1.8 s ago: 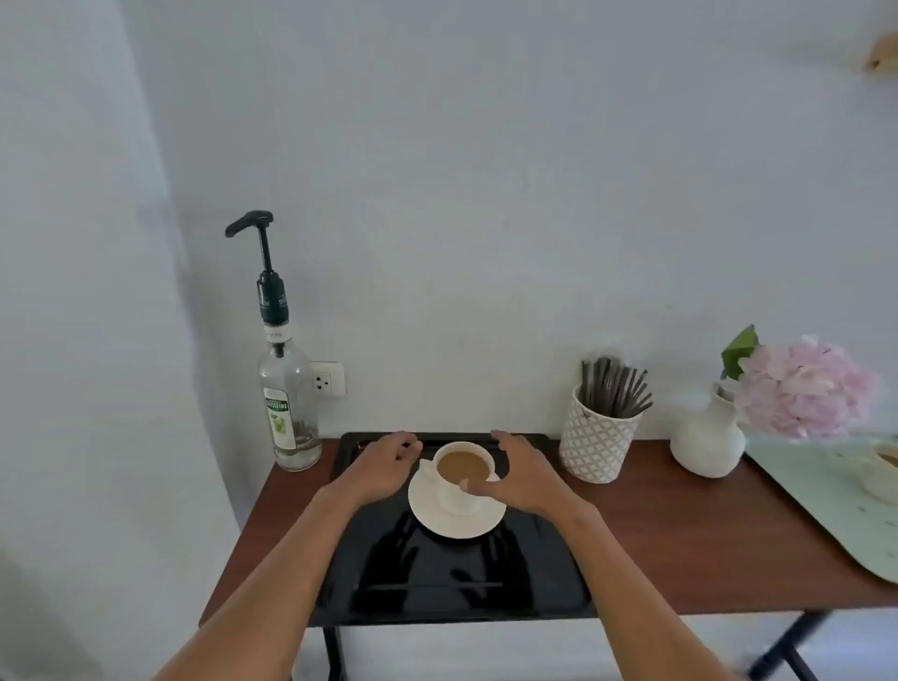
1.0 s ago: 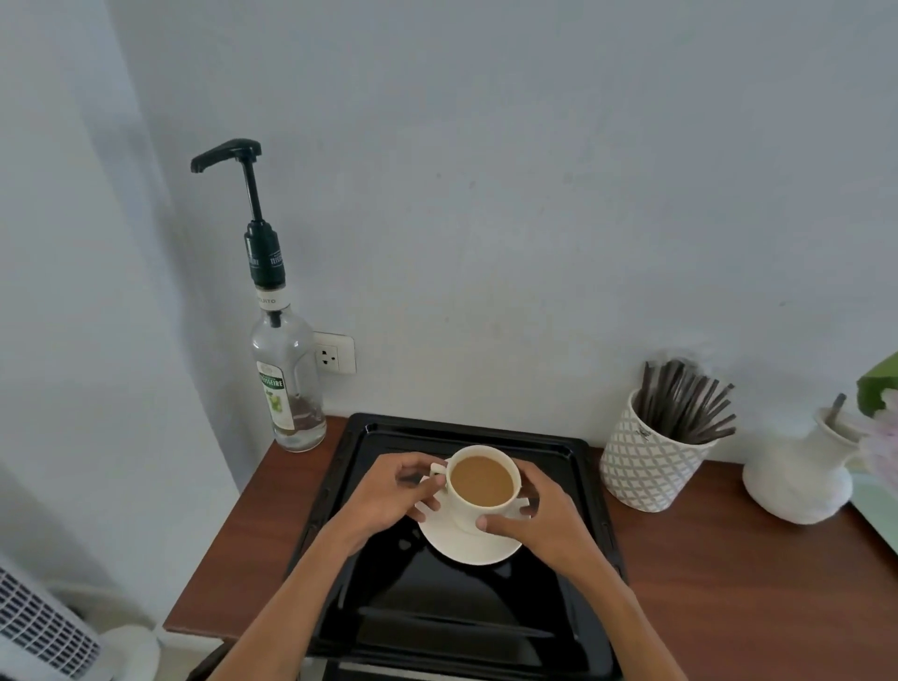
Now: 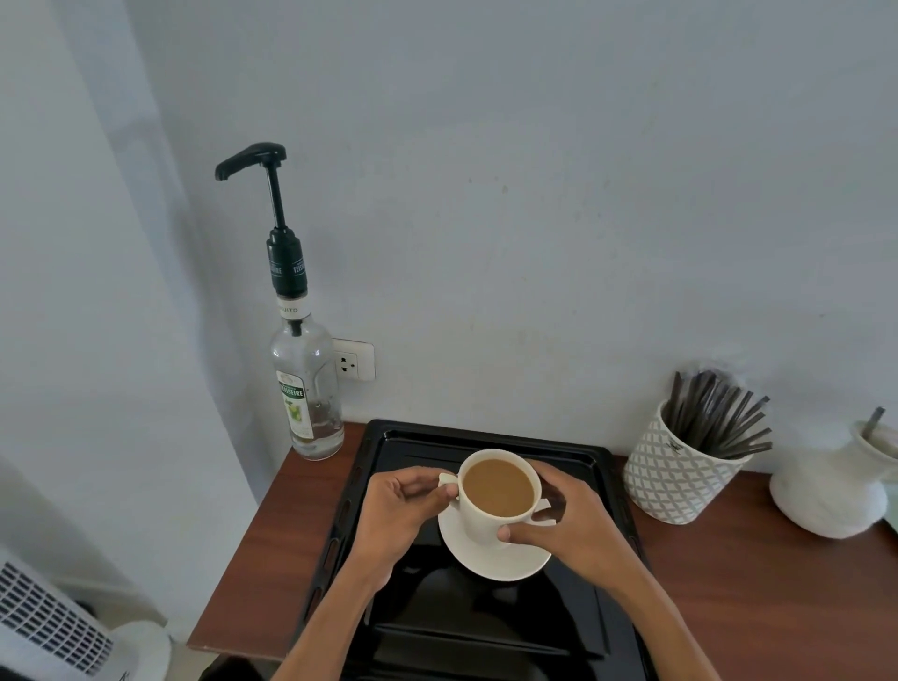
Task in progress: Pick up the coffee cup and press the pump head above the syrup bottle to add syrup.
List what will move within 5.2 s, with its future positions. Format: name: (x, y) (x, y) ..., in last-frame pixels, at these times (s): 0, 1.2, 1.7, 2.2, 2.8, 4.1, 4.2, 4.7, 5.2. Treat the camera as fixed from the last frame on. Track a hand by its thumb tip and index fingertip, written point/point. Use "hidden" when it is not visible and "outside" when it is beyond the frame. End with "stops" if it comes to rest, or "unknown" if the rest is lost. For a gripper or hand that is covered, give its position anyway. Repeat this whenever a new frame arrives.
white coffee cup: (497, 494) (303, 414) (212, 346) (200, 275) (200, 246) (197, 231) stops
left hand: (458, 484)/(459, 473) (254, 398)/(268, 384) (185, 328)/(192, 321) (168, 260)/(170, 245) (169, 226)/(172, 212) (166, 213)/(163, 198) (164, 214)/(168, 201) (158, 212)/(166, 201) (162, 215)/(159, 199)
right hand: (493, 535)/(503, 465) (308, 439)/(336, 375) (219, 369)/(254, 312) (299, 126)/(288, 137) (249, 156)/(244, 197) (269, 167)/(244, 198) (269, 163)/(242, 195) (261, 158)/(239, 187) (275, 159)/(243, 191)

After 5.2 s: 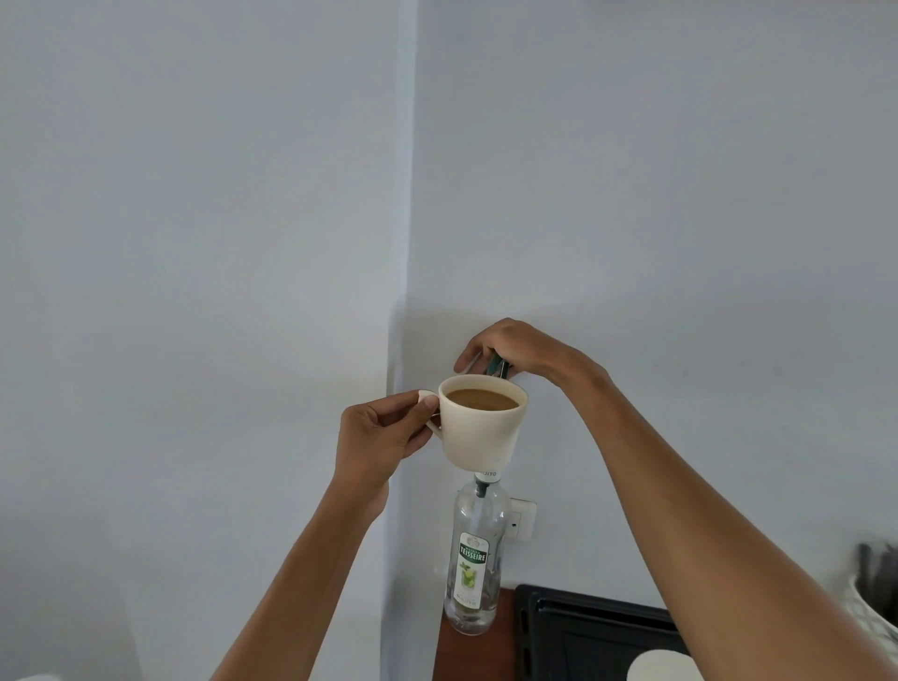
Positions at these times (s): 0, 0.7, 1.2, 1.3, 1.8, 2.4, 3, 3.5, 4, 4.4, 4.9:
white coffee cup: (480, 423) (485, 418) (486, 419) (487, 419) (484, 412) (488, 419) (486, 415) (486, 414) (487, 413) (494, 440) (556, 526)
left hand: (431, 400)/(437, 389) (437, 396)/(441, 386) (434, 399)/(438, 387) (436, 396)/(442, 385) (434, 391)/(439, 381) (438, 397)/(443, 386) (436, 394)/(441, 384) (436, 393)/(440, 382) (436, 391)/(440, 381) (443, 418)/(447, 408) (504, 504)/(507, 490)
right hand: (491, 348)/(460, 371) (491, 351)/(465, 375) (485, 345)/(461, 367) (485, 344)/(463, 366) (488, 349)/(464, 372) (493, 350)/(473, 375) (493, 351)/(483, 375) (495, 350)/(479, 374) (493, 333)/(468, 354) (559, 361)/(531, 374) (613, 501)/(574, 487)

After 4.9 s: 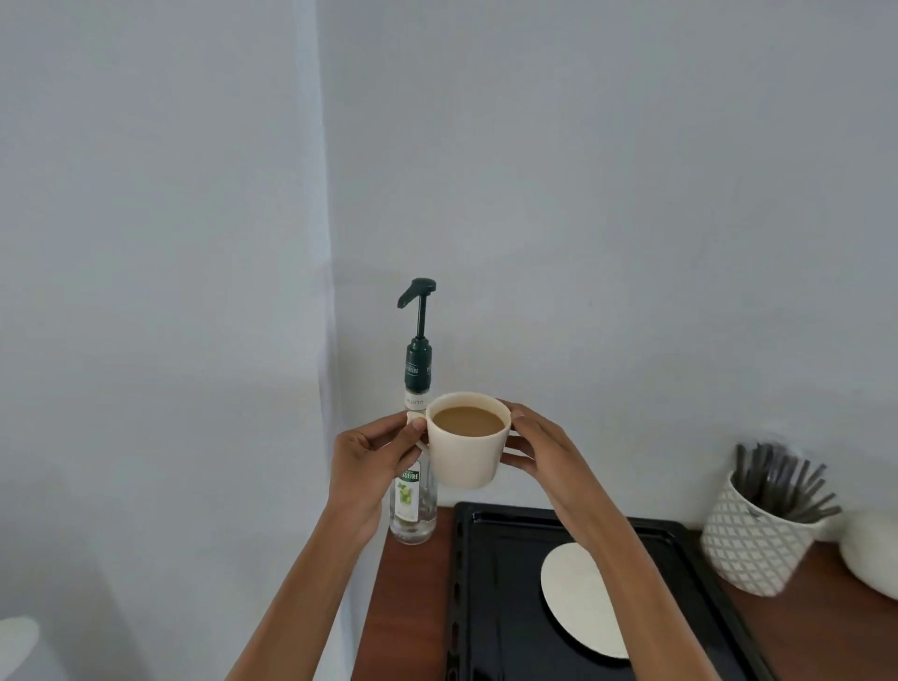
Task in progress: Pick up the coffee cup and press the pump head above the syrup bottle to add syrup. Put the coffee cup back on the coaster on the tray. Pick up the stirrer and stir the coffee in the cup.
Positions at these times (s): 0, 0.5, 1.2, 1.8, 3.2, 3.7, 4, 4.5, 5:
white coffee cup: (466, 438) (572, 535) (629, 586) (613, 573) stops
brown stirrer: hidden hidden hidden hidden hidden (834, 508) (821, 480) (682, 532) (647, 554)
left hand: (420, 422)/(423, 410) (524, 514)/(527, 502) (592, 575)/(593, 565) (575, 566)/(577, 557) stops
right hand: (517, 414)/(482, 405) (615, 551)/(584, 502) (668, 610)/(641, 554) (636, 584)/(622, 542) (831, 507)/(844, 523) (828, 508)/(825, 517) (816, 459)/(812, 467) (704, 479)/(709, 494) (644, 526)/(640, 550)

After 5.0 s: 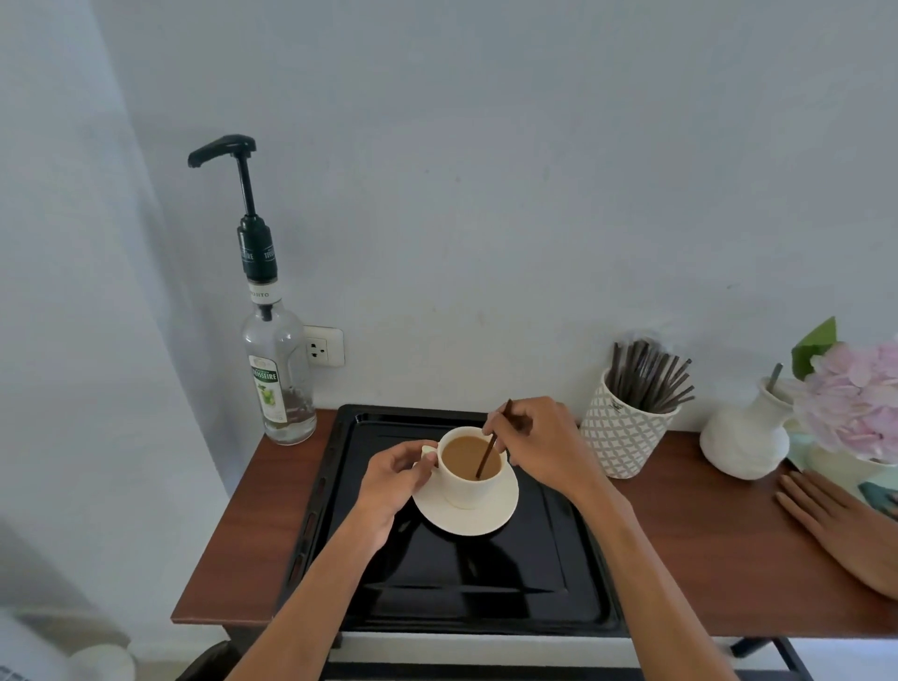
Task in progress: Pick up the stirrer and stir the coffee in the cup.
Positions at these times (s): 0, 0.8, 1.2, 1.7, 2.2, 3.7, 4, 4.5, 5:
brown stirrer: (492, 441) (487, 422) (492, 436) (492, 436) (492, 434) (486, 423) (491, 439) (476, 430) (487, 427)
right hand: (494, 416)/(485, 437) (497, 405)/(484, 419) (502, 418)/(490, 436) (506, 421)/(492, 437) (508, 421)/(493, 437) (498, 407)/(483, 426) (496, 407)/(496, 443) (481, 402)/(479, 436) (493, 398)/(490, 431)

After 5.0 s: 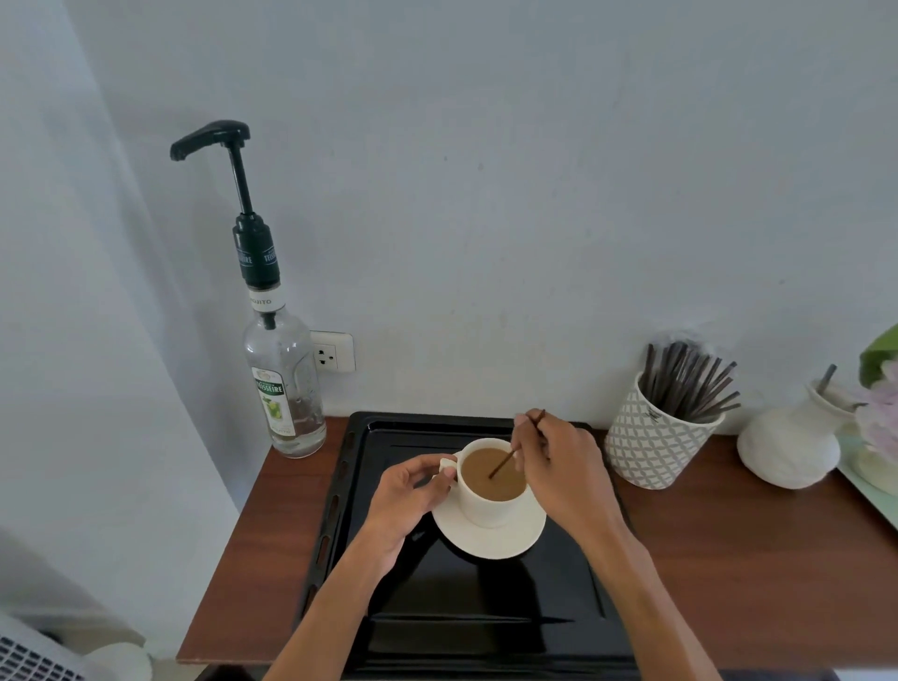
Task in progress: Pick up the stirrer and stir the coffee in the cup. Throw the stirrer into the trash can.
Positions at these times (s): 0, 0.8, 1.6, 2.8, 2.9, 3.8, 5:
brown stirrer: (516, 447) (592, 453) (453, 453) (179, 639) (201, 646) outside hidden
left hand: (455, 470)/(461, 463) (454, 472)/(459, 462) (231, 498)/(232, 482) (160, 563)/(140, 509) (177, 564)/(150, 510) (200, 564)/(159, 508) outside/(3, 560)
right hand: (522, 415)/(519, 451) (645, 425)/(613, 452) (498, 425)/(471, 454) (194, 625)/(177, 641) (212, 633)/(198, 650) outside (62, 594)/(118, 562)

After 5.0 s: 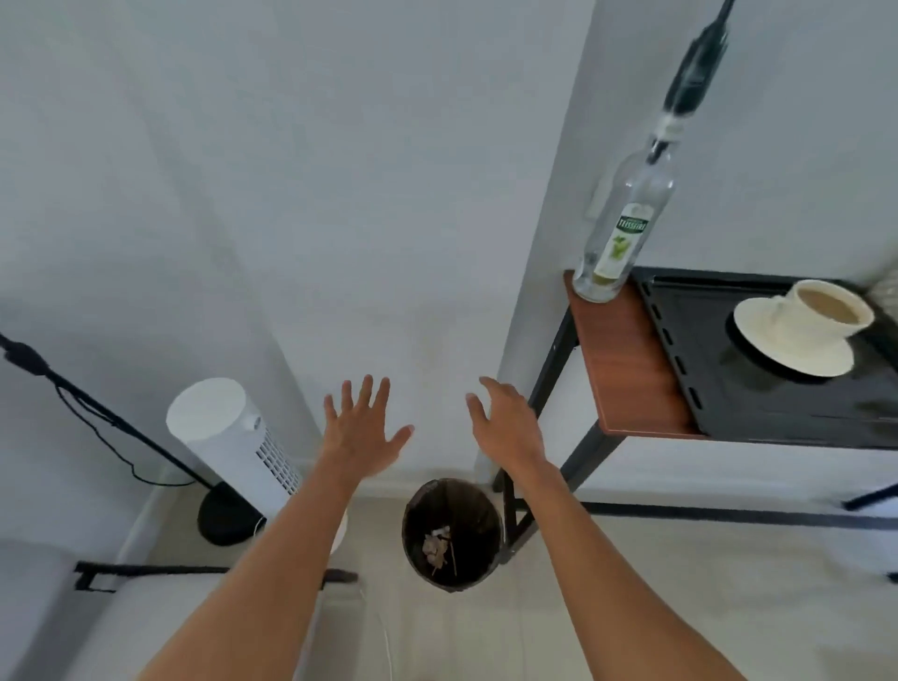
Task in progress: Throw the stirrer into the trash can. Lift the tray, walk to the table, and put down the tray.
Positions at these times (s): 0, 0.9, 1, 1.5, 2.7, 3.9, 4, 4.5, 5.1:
white coffee cup: (819, 315) (819, 315) (819, 315) (819, 315) (819, 315) (846, 353) (848, 361) (828, 424) (760, 653)
white saucer: (791, 337) (791, 337) (791, 337) (791, 337) (791, 337) (825, 382) (827, 390) (804, 451) (729, 659)
black tray: (779, 358) (779, 358) (779, 358) (779, 358) (789, 368) (817, 408) (818, 416) (797, 481) outside
left hand: (410, 422)/(382, 376) (724, 350)/(681, 291) (751, 356)/(706, 297) (734, 342)/(697, 297) (687, 337)/(661, 308) (710, 395)/(680, 364) (714, 411)/(681, 379) (715, 549)/(666, 513) outside
right hand: (469, 395)/(480, 379) (824, 340)/(839, 312) (856, 352)/(874, 319) outside outside outside outside (875, 384)/(848, 345) (764, 486)/(724, 437)

